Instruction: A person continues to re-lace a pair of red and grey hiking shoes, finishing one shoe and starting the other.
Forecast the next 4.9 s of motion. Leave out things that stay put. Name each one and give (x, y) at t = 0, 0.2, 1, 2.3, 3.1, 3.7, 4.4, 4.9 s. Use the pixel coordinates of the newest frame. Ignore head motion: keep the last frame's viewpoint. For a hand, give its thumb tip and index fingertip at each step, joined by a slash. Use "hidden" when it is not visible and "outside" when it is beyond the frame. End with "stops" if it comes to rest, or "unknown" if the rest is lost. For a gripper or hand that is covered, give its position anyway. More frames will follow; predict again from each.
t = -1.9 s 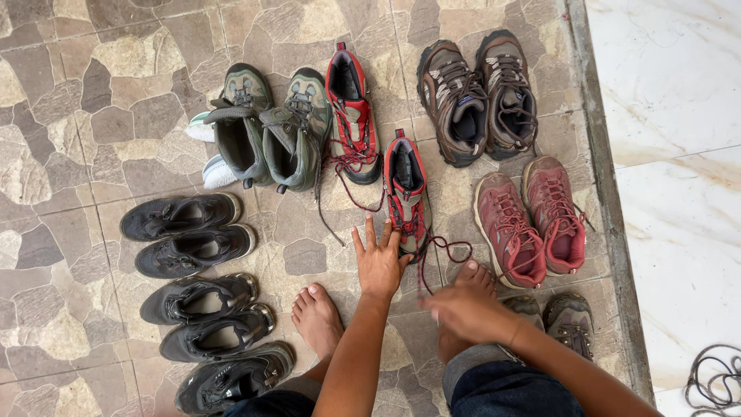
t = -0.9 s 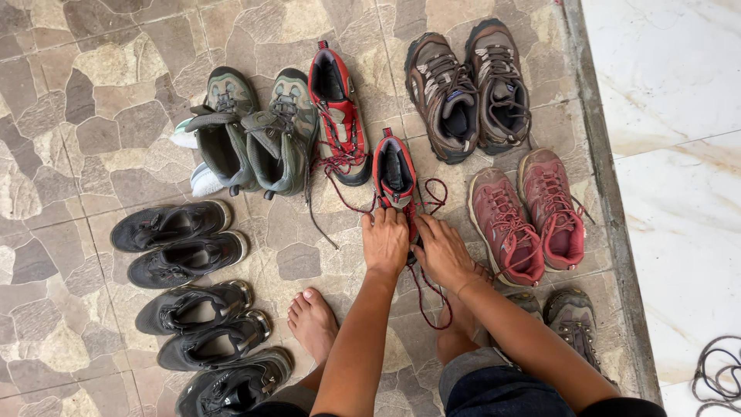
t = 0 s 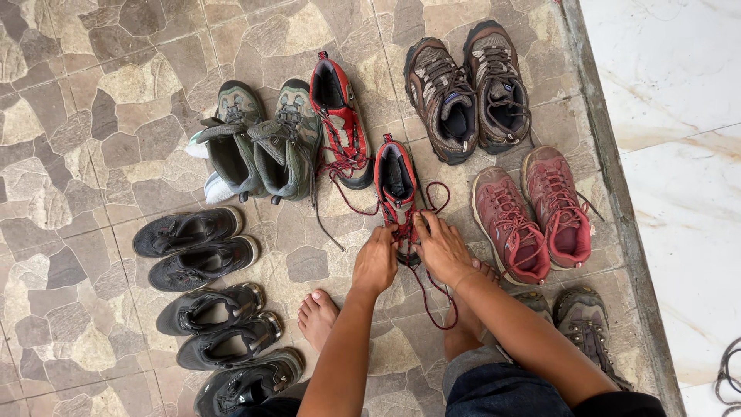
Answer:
dark red shoelace: (408, 235) (408, 239) (403, 245) (405, 248) (403, 253) (404, 241) (399, 229) (389, 208)
left hand: (391, 243)/(396, 228) (398, 245)/(409, 240) (394, 283)/(393, 263) (404, 268)/(395, 259) (391, 305)/(385, 308) (396, 242)/(393, 248) (408, 252)/(394, 248) (358, 180)/(365, 180)
right hand: (416, 247)/(416, 215) (420, 246)/(420, 200) (416, 244)/(416, 200) stops

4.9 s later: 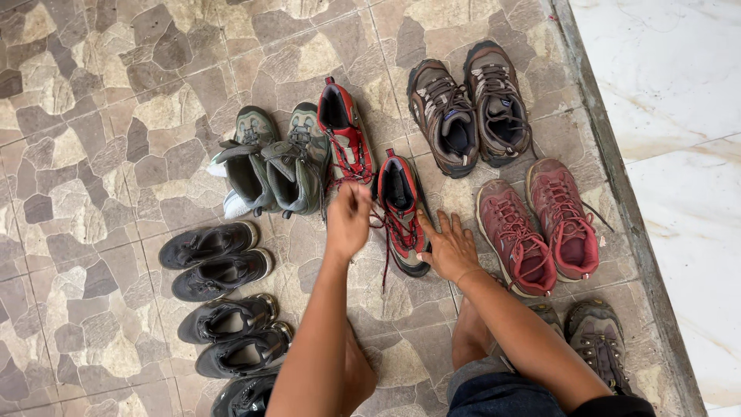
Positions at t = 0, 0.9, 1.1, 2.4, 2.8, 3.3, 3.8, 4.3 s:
dark red shoelace: (391, 222) (400, 217) (400, 216) (410, 229) stops
left hand: (362, 196)/(369, 196) (397, 225)/(380, 214) (392, 229)/(382, 215) (413, 259)/(408, 246) (419, 249)/(413, 247) (417, 248)/(418, 249) (423, 257)/(415, 253) (415, 256)/(415, 254)

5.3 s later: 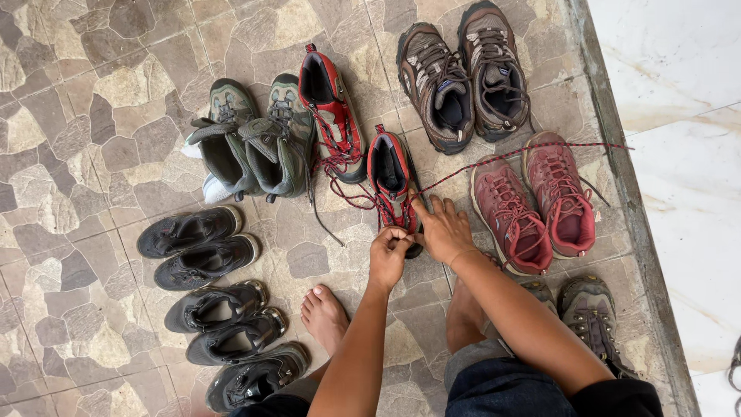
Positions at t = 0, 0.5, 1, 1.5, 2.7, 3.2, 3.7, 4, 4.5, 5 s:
dark red shoelace: (401, 210) (400, 212) (399, 216) (399, 221) (398, 220) (398, 209) (397, 234) (395, 221) (396, 218) (395, 233)
left hand: (409, 238)/(407, 240) (423, 255)/(425, 251) (421, 282)/(424, 275) (414, 305)/(407, 275) (411, 262)/(408, 258) (408, 231)/(403, 234) (394, 320)/(390, 323) (415, 237)/(409, 234) (411, 236)/(411, 239) (395, 243)/(386, 233)
right hand: (413, 237)/(414, 201) (418, 237)/(412, 201) (416, 236)/(413, 200) (414, 238)/(412, 199) (415, 239)/(413, 198) (420, 238)/(413, 204) (414, 238)/(411, 194) (418, 237)/(410, 195) (419, 237)/(412, 196) (411, 222)/(406, 214)

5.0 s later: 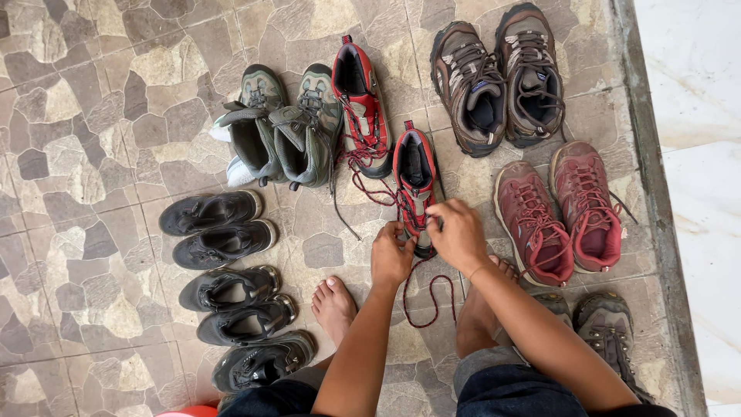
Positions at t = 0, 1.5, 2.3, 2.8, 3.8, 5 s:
dark red shoelace: (415, 229) (412, 223) (416, 228) (413, 224) (416, 225) (439, 257)
left hand: (413, 240)/(404, 230) (414, 236)/(404, 229) (419, 236)/(407, 231) (416, 237)/(404, 230) (429, 252)/(401, 219) (430, 255)/(401, 219)
right hand: (431, 220)/(427, 212) (420, 246)/(422, 241) (439, 259)/(444, 258) (423, 243)/(431, 244) (420, 232)/(424, 223) (478, 306)/(483, 311)

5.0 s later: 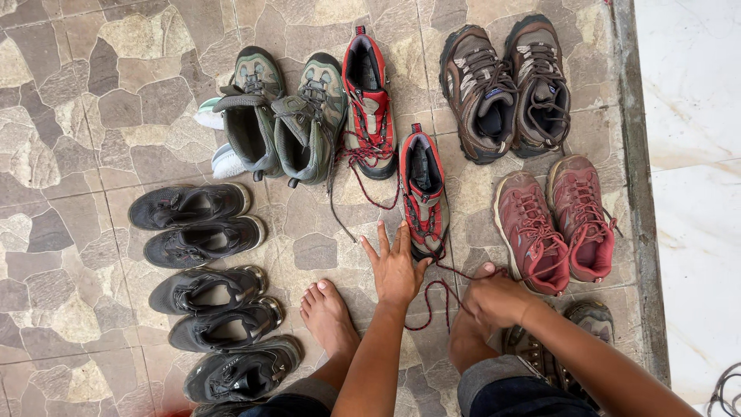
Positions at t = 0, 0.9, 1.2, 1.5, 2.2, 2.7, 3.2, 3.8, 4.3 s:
dark red shoelace: (438, 264) (453, 263) (445, 268) (449, 267) (445, 259) (454, 247) (445, 259) (460, 246) (458, 223)
left hand: (431, 262)/(403, 224) (428, 264)/(409, 218) (427, 263)/(410, 218) (426, 263)/(409, 217) (428, 263)/(409, 217) (430, 262)/(410, 217) (426, 262)/(409, 217) (434, 241)/(427, 217) (418, 212)/(430, 214)
right hand: (477, 316)/(481, 320) (482, 226)/(477, 213) (445, 234)/(444, 236) (435, 237)/(435, 235) (436, 230)/(435, 225) (491, 216)/(491, 214) (437, 234)/(439, 230) (472, 239)/(470, 239) (471, 229)/(465, 222)

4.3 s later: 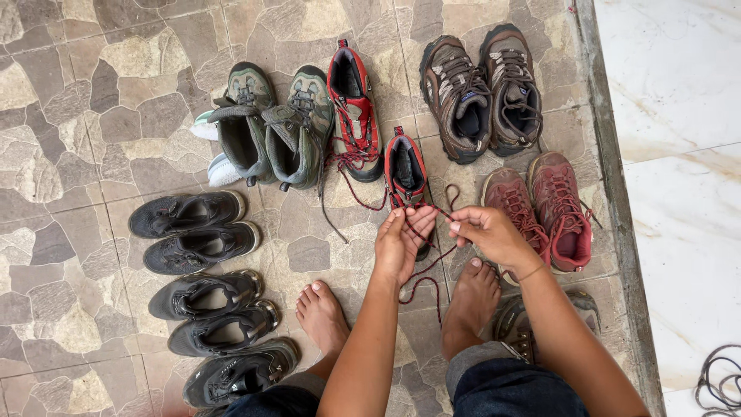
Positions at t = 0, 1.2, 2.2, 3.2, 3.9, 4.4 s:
dark red shoelace: (440, 220) (420, 238) (415, 251) (437, 237) (405, 232) (429, 228)
left hand: (402, 211)/(413, 213) (402, 202)/(420, 196) (384, 192)/(393, 179) (437, 204)/(449, 211) (391, 198)/(399, 190) (430, 217)/(439, 210)
right hand: (453, 226)/(447, 219) (420, 249)/(418, 242) (435, 276)/(424, 272) (437, 214)/(437, 208) (446, 268)/(439, 269) (442, 222)/(436, 231)

